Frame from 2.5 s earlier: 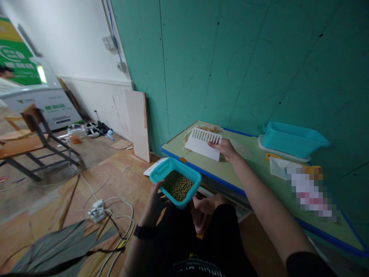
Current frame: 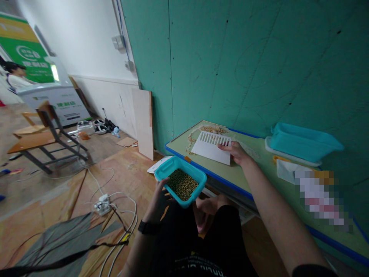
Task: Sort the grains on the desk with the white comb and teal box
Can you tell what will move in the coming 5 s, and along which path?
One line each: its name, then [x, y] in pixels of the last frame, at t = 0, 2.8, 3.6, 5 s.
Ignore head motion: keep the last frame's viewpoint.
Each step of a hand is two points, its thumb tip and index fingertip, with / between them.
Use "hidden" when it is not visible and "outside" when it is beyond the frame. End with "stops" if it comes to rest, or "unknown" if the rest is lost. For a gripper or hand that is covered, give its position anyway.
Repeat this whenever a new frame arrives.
white slotted comb: [212, 147] [204, 148] [198, 151] [201, 138]
left hand: [169, 180]/[168, 179] [167, 175]/[167, 175] [165, 173]/[166, 173] [161, 174]/[162, 174]
right hand: [217, 146]/[219, 144] [206, 148]/[210, 151] [201, 152]/[204, 153] [204, 139]/[207, 141]

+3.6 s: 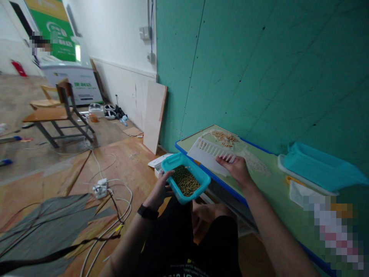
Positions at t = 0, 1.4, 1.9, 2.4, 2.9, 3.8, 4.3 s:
white slotted comb: [211, 155] [214, 143] [210, 142] [207, 142] [208, 145] [213, 149] [214, 152]
left hand: [174, 171]/[173, 171] [169, 172]/[169, 171] [168, 171]/[167, 170] [166, 171]/[166, 171] [167, 171]/[167, 170] [169, 171]/[168, 171] [171, 172]/[171, 172]
right hand: [216, 158]/[217, 159] [217, 145]/[220, 147] [213, 143]/[216, 144] [209, 143]/[212, 144] [211, 146]/[215, 147] [215, 151]/[219, 153] [219, 155]/[221, 156]

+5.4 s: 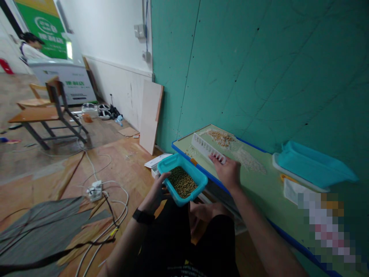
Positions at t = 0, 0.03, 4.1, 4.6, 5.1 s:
teal box of beans: [182, 179] [182, 179] hidden hidden [191, 210]
white slotted comb: [209, 150] [208, 149] [204, 146] [217, 144] [238, 150]
right hand: [210, 156]/[210, 158] [210, 154]/[211, 157] [201, 153]/[194, 145] [214, 152]/[207, 144] [243, 162]/[240, 147]

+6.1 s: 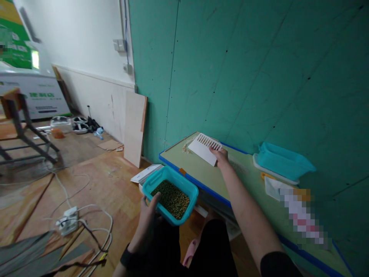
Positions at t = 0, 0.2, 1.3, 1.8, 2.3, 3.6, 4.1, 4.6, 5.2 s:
teal box of beans: [170, 195] [174, 193] hidden [175, 191] hidden hidden [175, 191] [176, 190] [173, 193]
white slotted comb: [205, 148] [204, 149] [200, 150] [198, 150] [198, 149] [194, 152] [193, 156] [192, 165] [214, 151]
small cluster of yellow beans: [186, 148] [186, 148] hidden hidden [185, 154] [183, 159] [183, 164] hidden hidden
right hand: [209, 147]/[212, 147] [208, 148]/[211, 147] [203, 149]/[207, 148] [201, 148]/[205, 147] [200, 148]/[204, 147] [198, 149]/[202, 148] [198, 156]/[201, 154] [194, 164]/[196, 165] [216, 150]/[218, 150]

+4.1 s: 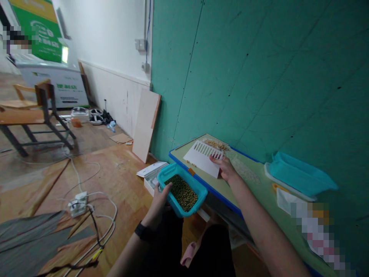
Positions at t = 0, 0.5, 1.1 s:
white slotted comb: [204, 158] [202, 166] [225, 155]
right hand: [209, 157]/[211, 156] [205, 166]/[206, 167] [227, 154]/[230, 154]

